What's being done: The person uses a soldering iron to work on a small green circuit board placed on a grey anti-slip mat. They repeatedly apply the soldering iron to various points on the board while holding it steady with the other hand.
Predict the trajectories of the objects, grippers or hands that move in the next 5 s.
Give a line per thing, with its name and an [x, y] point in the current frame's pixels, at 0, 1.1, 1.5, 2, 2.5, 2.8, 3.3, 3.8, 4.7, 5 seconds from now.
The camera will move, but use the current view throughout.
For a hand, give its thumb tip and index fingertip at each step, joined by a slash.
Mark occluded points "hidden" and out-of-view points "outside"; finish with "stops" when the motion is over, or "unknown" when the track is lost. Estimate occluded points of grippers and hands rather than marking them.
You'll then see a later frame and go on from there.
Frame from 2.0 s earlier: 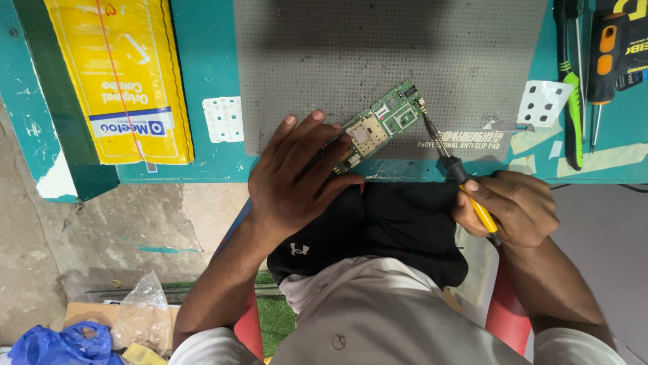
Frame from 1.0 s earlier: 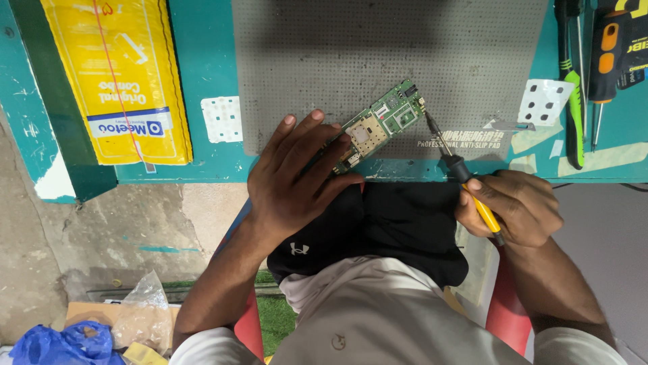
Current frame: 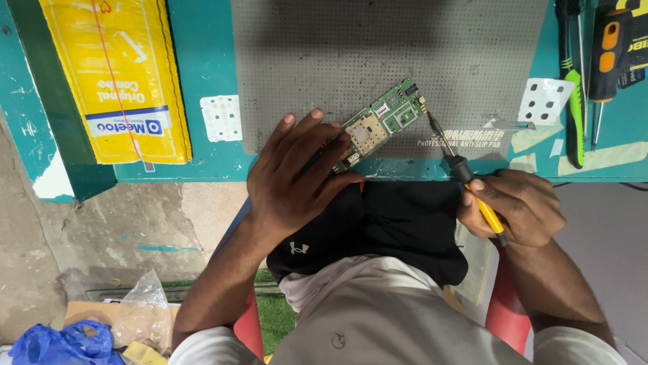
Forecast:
right hand: [466, 184]/[477, 187] [463, 185]/[476, 185] [456, 182]/[469, 176] [461, 181]/[474, 179] [458, 180]/[475, 179] [459, 183]/[476, 180] [460, 188]/[469, 188] stops

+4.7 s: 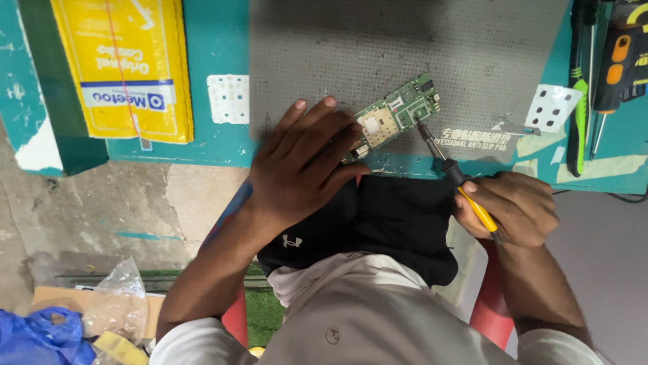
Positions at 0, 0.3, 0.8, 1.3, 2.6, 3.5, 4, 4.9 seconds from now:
yellow and black soldering iron: [456, 176] [457, 175] [481, 159] [477, 157] [479, 150] [485, 152] [482, 152] [476, 155]
small green circuit board: [382, 124] [377, 125] [358, 123] [357, 117] stops
left hand: [368, 172]/[357, 133] [365, 172]/[353, 133] [357, 173]/[340, 131] [354, 167]/[337, 126] stops
right hand: [458, 188]/[471, 188] [460, 188]/[473, 185] [482, 177]/[500, 169] [478, 174]/[497, 165] [482, 168]/[497, 160] [488, 171]/[505, 164] [484, 170]/[500, 163] [479, 174]/[496, 165]

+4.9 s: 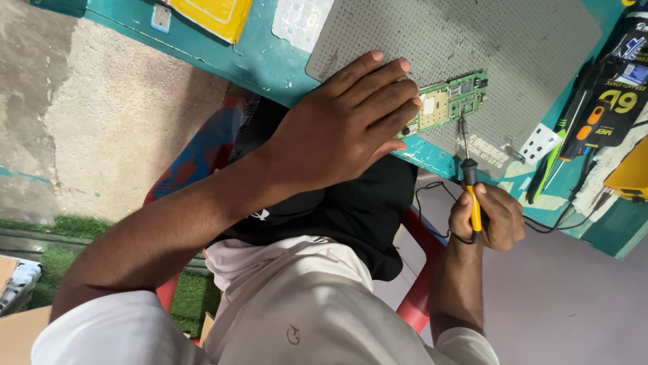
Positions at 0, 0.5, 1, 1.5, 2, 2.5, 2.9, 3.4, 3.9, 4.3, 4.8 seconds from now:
yellow and black soldering iron: [470, 174] [472, 176] [471, 175] [469, 174] [469, 172] [469, 174] [470, 174] [469, 173] [465, 172] [452, 180] [437, 178]
small green circuit board: [436, 105] [437, 105] [436, 106] [436, 106] [436, 106] [436, 107] [436, 107] [437, 107] [436, 108] [438, 117] [427, 119]
left hand: [399, 152]/[415, 103] [398, 151]/[416, 103] [396, 151]/[415, 103] [397, 152]/[415, 104] [397, 152]/[415, 105] [397, 153]/[415, 105] [398, 152]/[415, 106] [398, 153]/[416, 105] [395, 154]/[414, 107] [393, 155]/[413, 116] [389, 152]/[410, 116]
right hand: [470, 190]/[482, 187] [470, 191]/[483, 188] [469, 190]/[482, 188] [468, 189]/[481, 187] [467, 188]/[481, 184] [468, 189]/[481, 186] [468, 189]/[482, 186] [466, 187]/[480, 185] [462, 188]/[477, 184] [451, 192]/[461, 193] [433, 191]/[447, 192]

